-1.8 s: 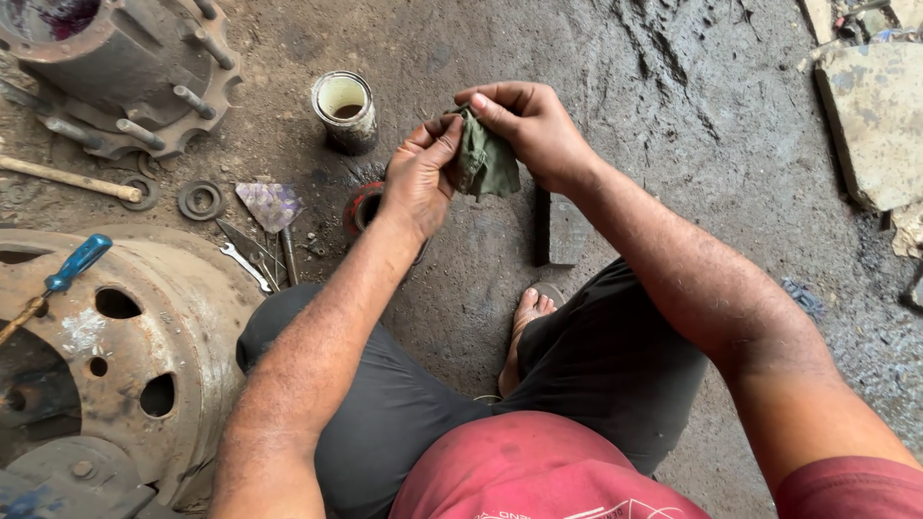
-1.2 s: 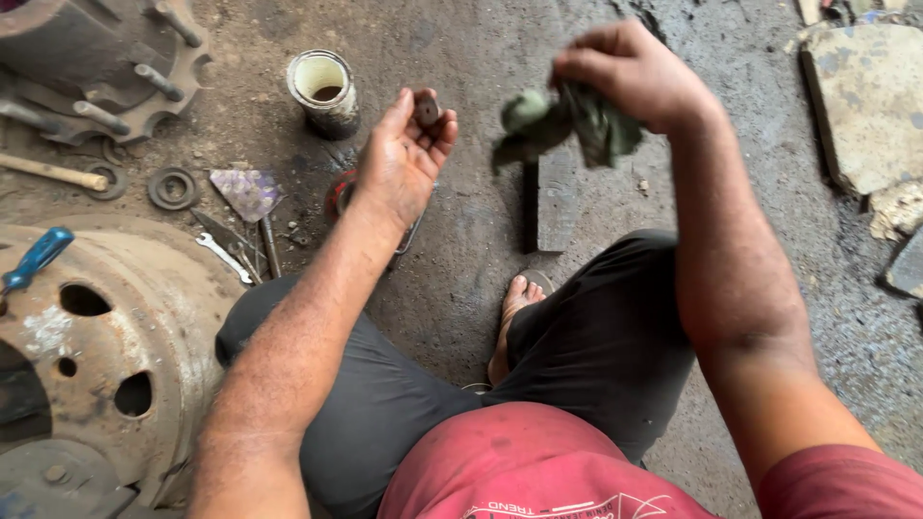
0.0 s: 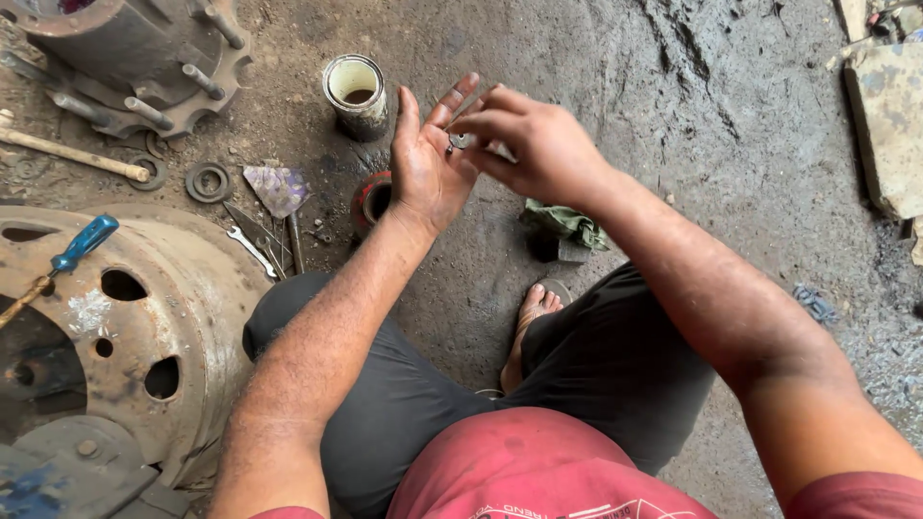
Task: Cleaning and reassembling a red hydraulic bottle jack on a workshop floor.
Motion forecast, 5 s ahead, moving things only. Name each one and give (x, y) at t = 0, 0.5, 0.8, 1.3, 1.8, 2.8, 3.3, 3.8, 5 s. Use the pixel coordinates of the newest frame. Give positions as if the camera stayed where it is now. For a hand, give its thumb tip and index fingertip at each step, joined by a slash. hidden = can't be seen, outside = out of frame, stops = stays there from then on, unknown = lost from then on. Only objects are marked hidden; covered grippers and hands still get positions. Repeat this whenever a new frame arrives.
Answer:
small round metal disc with centre hole: (459, 138) (458, 143) (459, 150) (387, 122) hidden hidden hidden hidden hidden
small metal valve screw: (450, 147) (462, 121) (464, 131) (495, 129) hidden hidden hidden hidden hidden
left hand: (394, 88)/(475, 78) (433, 86)/(471, 97) (449, 102)/(472, 111) (372, 82)/(401, 90) (420, 108)/(418, 131) (430, 130)/(426, 155) (434, 144)/(423, 148) (455, 164)/(455, 161) (445, 169)/(443, 162)
right hand: (474, 141)/(467, 121) (464, 134)/(463, 117) (473, 135)/(468, 117) (478, 135)/(471, 122) (444, 181)/(443, 176) (431, 184)/(439, 184) (444, 195)/(445, 173) (446, 196)/(453, 194) (440, 202)/(438, 203)

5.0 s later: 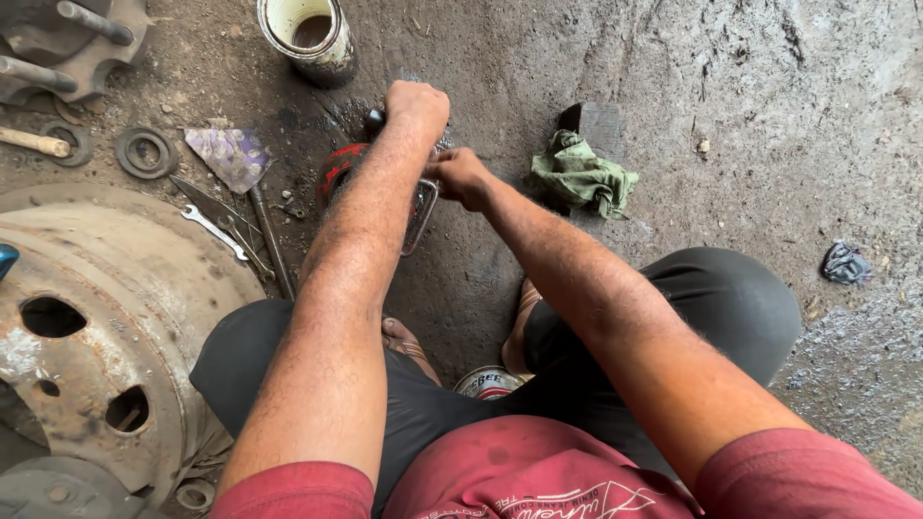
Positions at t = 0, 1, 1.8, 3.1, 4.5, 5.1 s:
right hand: (426, 167)/(424, 167) (442, 132)/(441, 120) (426, 158)/(433, 153) (417, 149)/(414, 136) (443, 126)/(443, 129) (429, 155)/(430, 143)

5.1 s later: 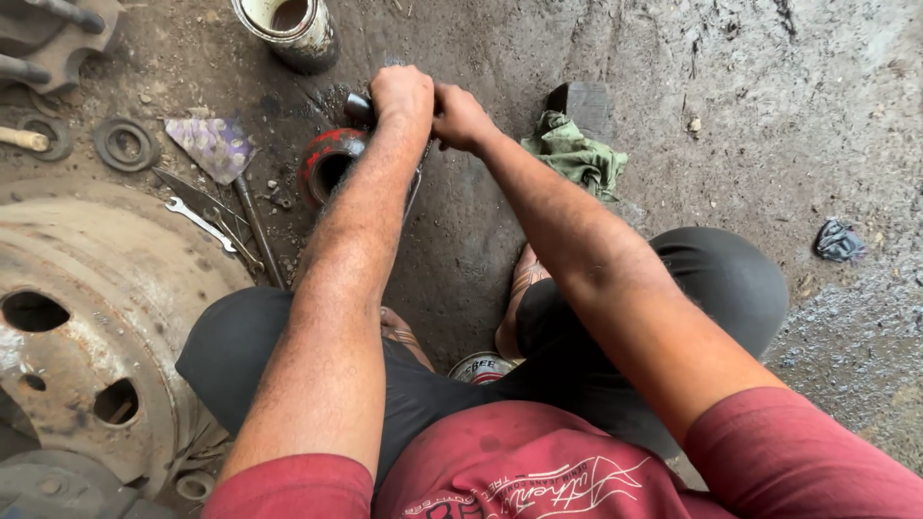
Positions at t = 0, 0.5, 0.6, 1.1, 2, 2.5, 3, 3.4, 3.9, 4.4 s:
left hand: (411, 98)/(410, 98) (409, 97)/(409, 97) (409, 97)/(409, 95) (408, 102)/(407, 98) (417, 101)/(417, 101) (417, 99)/(418, 101) (419, 101)/(419, 104) (418, 102)/(419, 102) (417, 98)/(417, 97) (421, 116)/(411, 94)
right hand: (417, 142)/(417, 130) (423, 114)/(430, 116) (423, 122)/(430, 125) (416, 133)/(419, 126) (417, 144)/(424, 140) (417, 129)/(419, 122) (425, 138)/(426, 140) (432, 145)/(438, 149) (420, 142)/(424, 131) (417, 147)/(423, 134)

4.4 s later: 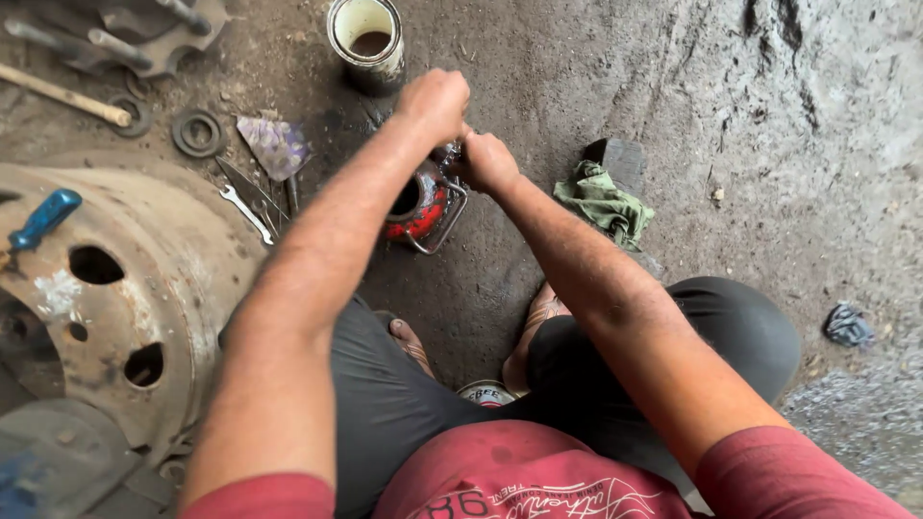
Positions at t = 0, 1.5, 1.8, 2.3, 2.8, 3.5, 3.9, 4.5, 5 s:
left hand: (456, 137)/(451, 116) (423, 165)/(397, 164) (419, 175)/(393, 167) (418, 175)/(392, 170) (420, 169)/(393, 165) (420, 159)/(390, 164) (421, 147)/(391, 157) stops
right hand: (446, 166)/(453, 155) (472, 149)/(472, 148) (477, 140)/(472, 145) (471, 167)/(470, 165) (463, 164)/(484, 163) (470, 159)/(482, 167) (481, 167)/(489, 152) (479, 149)/(486, 165) (470, 167)/(473, 157)

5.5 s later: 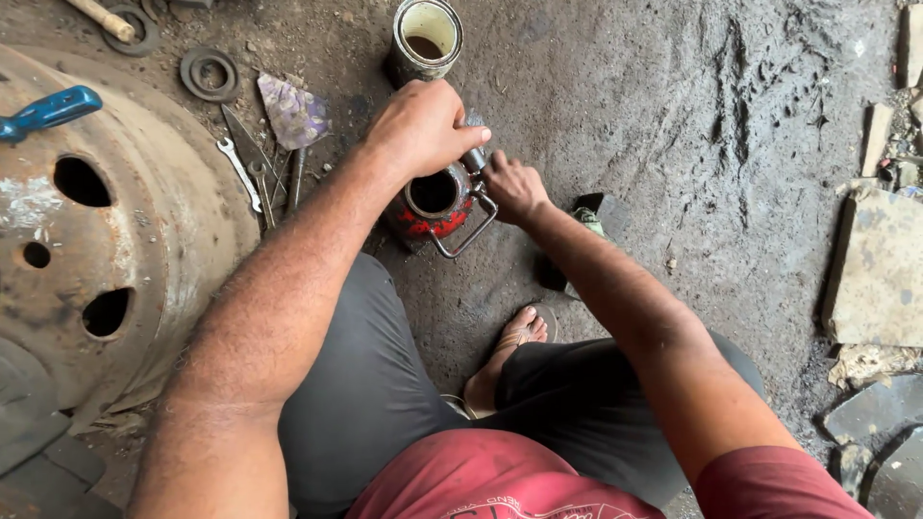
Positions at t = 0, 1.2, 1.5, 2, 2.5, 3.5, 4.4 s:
right hand: (487, 182)/(497, 169) (491, 164)/(489, 182) (481, 189)/(478, 157) (494, 171)/(503, 169) (487, 179)/(479, 158) (478, 200)/(482, 202) (493, 182)/(486, 178)

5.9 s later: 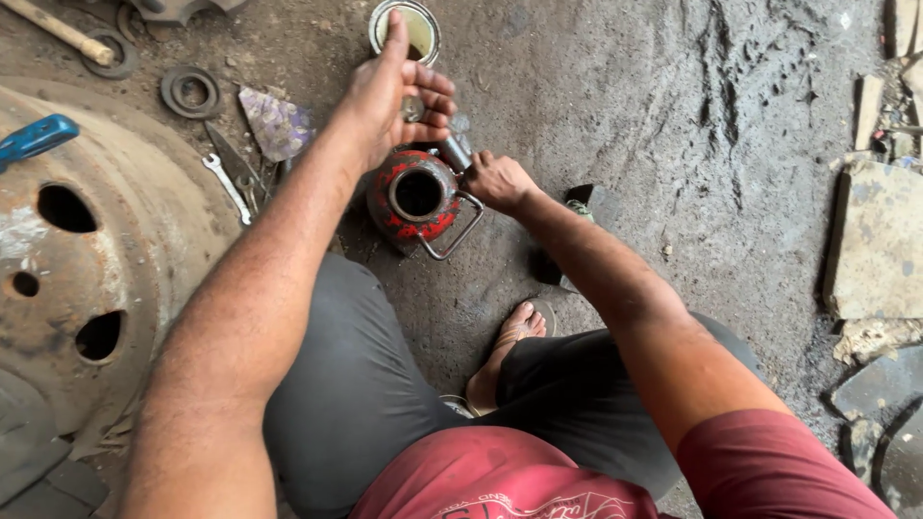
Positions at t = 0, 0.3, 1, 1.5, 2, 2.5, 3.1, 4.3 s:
left hand: (390, 15)/(446, 88) (390, 13)/(439, 84) (410, 12)/(447, 86) (407, 9)/(446, 84) (409, 3)/(444, 84) (417, 1)/(452, 84) (413, 4)/(453, 82) (452, 56)/(454, 105)
right hand: (474, 184)/(474, 174) (467, 174)/(476, 178) (478, 180)/(479, 173) (471, 171)/(482, 170) (460, 178)/(470, 179) (459, 194)/(467, 165) (471, 161)/(470, 180) (473, 194)/(475, 184)

